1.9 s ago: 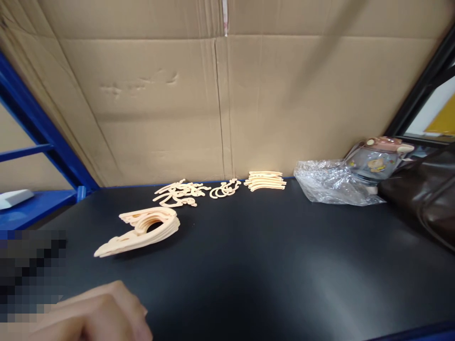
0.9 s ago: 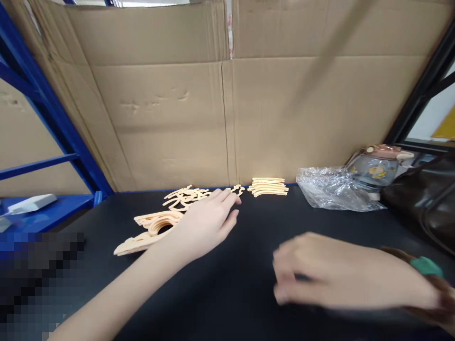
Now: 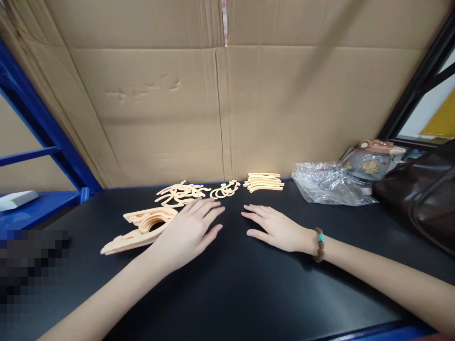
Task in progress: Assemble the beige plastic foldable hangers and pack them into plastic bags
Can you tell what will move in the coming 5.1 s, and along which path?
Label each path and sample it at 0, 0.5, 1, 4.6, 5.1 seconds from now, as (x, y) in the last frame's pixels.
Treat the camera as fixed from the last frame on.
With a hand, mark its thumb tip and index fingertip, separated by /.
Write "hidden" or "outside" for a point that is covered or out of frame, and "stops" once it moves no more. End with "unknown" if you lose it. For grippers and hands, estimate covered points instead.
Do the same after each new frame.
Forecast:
stack of folded beige hangers: (143, 231) (143, 231) (143, 231) (149, 222) (142, 221)
beige notched hanger end piece: (174, 204) (174, 204) (184, 206) (213, 235) (213, 235)
beige notched hanger end piece: (187, 201) (191, 203) (196, 205) (225, 228) (225, 228)
left hand: (220, 224)/(225, 210) (218, 211)/(208, 199) (208, 216)/(211, 204) (137, 229)/(167, 203) (210, 210)/(211, 191)

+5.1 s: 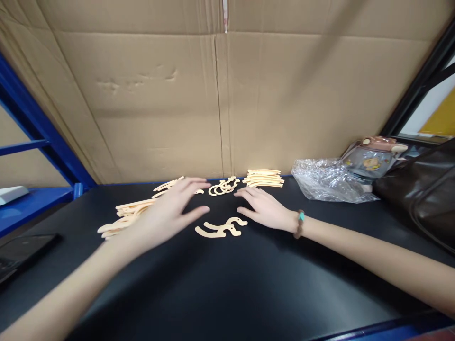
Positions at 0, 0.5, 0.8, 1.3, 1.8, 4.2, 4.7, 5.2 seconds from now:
beige notched hanger end piece: (211, 233) (215, 230) (218, 229) (221, 227) (229, 226) (214, 238) stops
beige notched hanger end piece: (223, 225) (233, 225) (241, 216) (230, 221) (234, 221) (220, 225) stops
beige hanger hook: (218, 191) (218, 191) (223, 182) (246, 198) (241, 203) (242, 206) stops
left hand: (208, 208)/(210, 188) (234, 226)/(236, 224) (241, 218)/(241, 217) (233, 228)/(232, 222) (229, 226)/(234, 230) unknown
right hand: (237, 210)/(234, 197) (229, 186)/(226, 187) (234, 182)/(232, 180) (257, 208)/(256, 209) (250, 218)/(244, 214) (279, 189)/(277, 187) stops

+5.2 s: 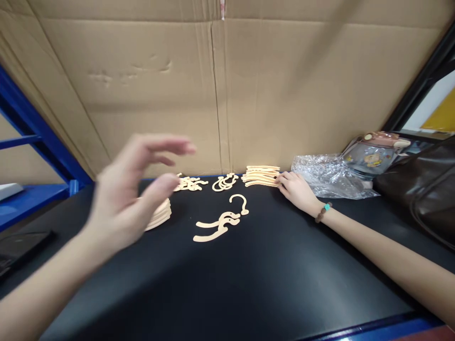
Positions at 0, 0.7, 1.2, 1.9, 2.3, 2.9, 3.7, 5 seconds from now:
beige notched hanger end piece: (211, 235) (221, 226) (220, 225) (222, 232) (219, 244) (214, 244) (214, 244) hidden
beige notched hanger end piece: (218, 222) (229, 217) (229, 218) (231, 225) (229, 238) (220, 233) (220, 233) hidden
beige hanger hook: (240, 202) (240, 202) (240, 202) (240, 202) (240, 202) (240, 202) (255, 230) (246, 206)
beige curved hanger arm: (262, 184) (262, 185) (264, 179) (246, 195) (238, 210) (236, 210) (231, 208) (206, 228)
beige curved hanger arm: (262, 180) (262, 180) (262, 176) (247, 199) (240, 215) (238, 216) (233, 211) (227, 208)
left hand: (187, 177)/(196, 160) (219, 229)/(234, 216) (219, 228)/(233, 217) (220, 233)/(237, 224) (225, 236)/(236, 228) (216, 221)/(224, 218) (212, 210)/(214, 208) (226, 235)/(219, 238)
right hand: (279, 184)/(276, 185) (279, 184)/(275, 184) (279, 181)/(276, 179) (263, 196)/(258, 196) (251, 212)/(247, 209) (255, 210)/(255, 214) (270, 219)/(269, 228) (248, 216)/(253, 214)

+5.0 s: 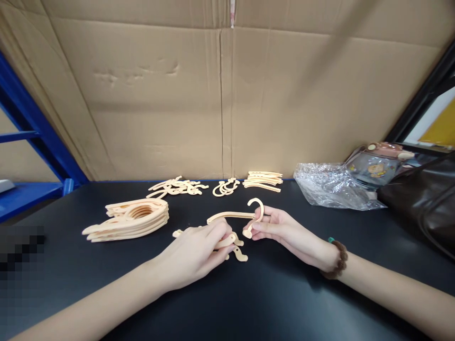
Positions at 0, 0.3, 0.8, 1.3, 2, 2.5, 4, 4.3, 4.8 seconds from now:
beige hanger hook: (256, 214) (253, 221) (250, 226) (247, 228) (249, 228) (252, 227) (260, 219) (247, 211) (213, 192)
beige curved hanger arm: (207, 236) (212, 234) (213, 239) (215, 239) (214, 238) (215, 238) (210, 234) (198, 235) (182, 229)
left hand: (229, 244)/(221, 247) (232, 244)/(234, 248) (234, 250)/(228, 257) (236, 254)/(229, 262) (237, 256)/(231, 262) (238, 256)/(233, 262) (234, 241)/(235, 240) (227, 235)/(233, 227) (215, 213)/(213, 209)
right hand: (253, 224)/(257, 222) (253, 235)/(255, 228) (251, 236)/(248, 224) (247, 240)/(245, 226) (244, 240)/(247, 227) (244, 242)/(247, 228) (248, 233)/(253, 232) (252, 226)/(249, 225) (260, 216)/(257, 218)

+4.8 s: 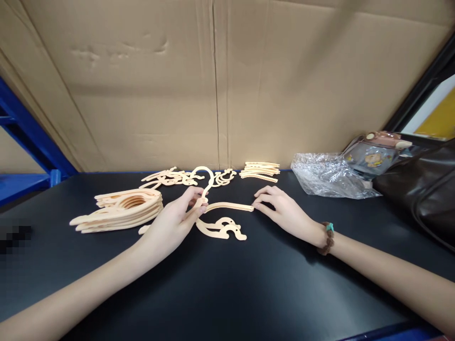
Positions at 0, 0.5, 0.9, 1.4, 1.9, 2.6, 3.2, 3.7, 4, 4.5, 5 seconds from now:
beige hanger hook: (205, 180) (208, 181) (210, 181) (224, 190) (233, 200) (242, 210) (235, 212) (235, 205) stops
beige curved hanger arm: (174, 219) (176, 218) (177, 220) (182, 221) (191, 231) (195, 235) (188, 235) (188, 234) (188, 232) (188, 230) (185, 230)
beige curved hanger arm: (228, 206) (241, 207) (250, 212) (252, 214) (251, 221) (257, 217) (257, 219) (253, 220) (254, 223) (253, 231) (253, 232)
left hand: (209, 203)/(207, 199) (208, 203)/(207, 198) (209, 205)/(207, 200) (214, 216)/(223, 213) (224, 222)/(226, 239) (231, 237)/(236, 245) (228, 238)/(229, 244) (226, 227)/(237, 228) (223, 225)/(234, 222) stops
right hand: (255, 205)/(252, 208) (251, 210)/(253, 212) (256, 207)/(245, 207) (249, 219)/(244, 218) (247, 228)/(248, 228) (247, 229)/(246, 231) (249, 227)/(246, 231) (245, 228)/(245, 217) (244, 232)/(251, 223) (243, 239)/(256, 233) (243, 239)/(255, 235)

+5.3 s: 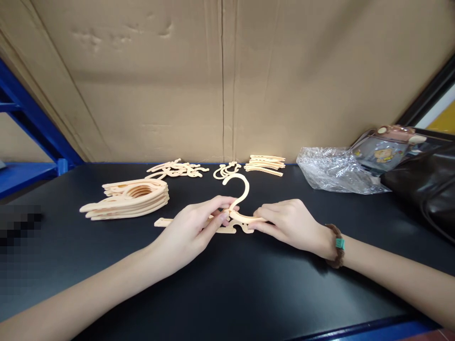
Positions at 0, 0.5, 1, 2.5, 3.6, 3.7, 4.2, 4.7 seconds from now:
beige notched hanger end piece: (224, 230) (224, 230) (224, 230) (224, 223) (224, 217) (224, 216) (219, 219) (221, 217)
beige hanger hook: (239, 188) (242, 163) (269, 169) (281, 191) (302, 185) (303, 184) (320, 199) (322, 199)
beige curved hanger arm: (193, 221) (221, 202) (237, 204) (262, 210) (265, 212) (266, 213) (270, 217) (268, 218)
beige curved hanger arm: (258, 221) (265, 197) (279, 198) (327, 226) (310, 198) (310, 198) (331, 211) (326, 210)
left hand: (230, 214)/(239, 205) (223, 207)/(231, 194) (224, 210)/(236, 204) (209, 214)/(222, 219) (227, 221)/(225, 221) (227, 219)/(225, 218) (225, 225)/(226, 225) (229, 225)/(229, 229)
right hand: (251, 225)/(259, 225) (260, 195)/(266, 205) (263, 208)/(255, 194) (256, 214)/(250, 206) (254, 220)/(255, 220) (252, 221)/(255, 220) (252, 223)/(245, 218) (251, 226)/(250, 222)

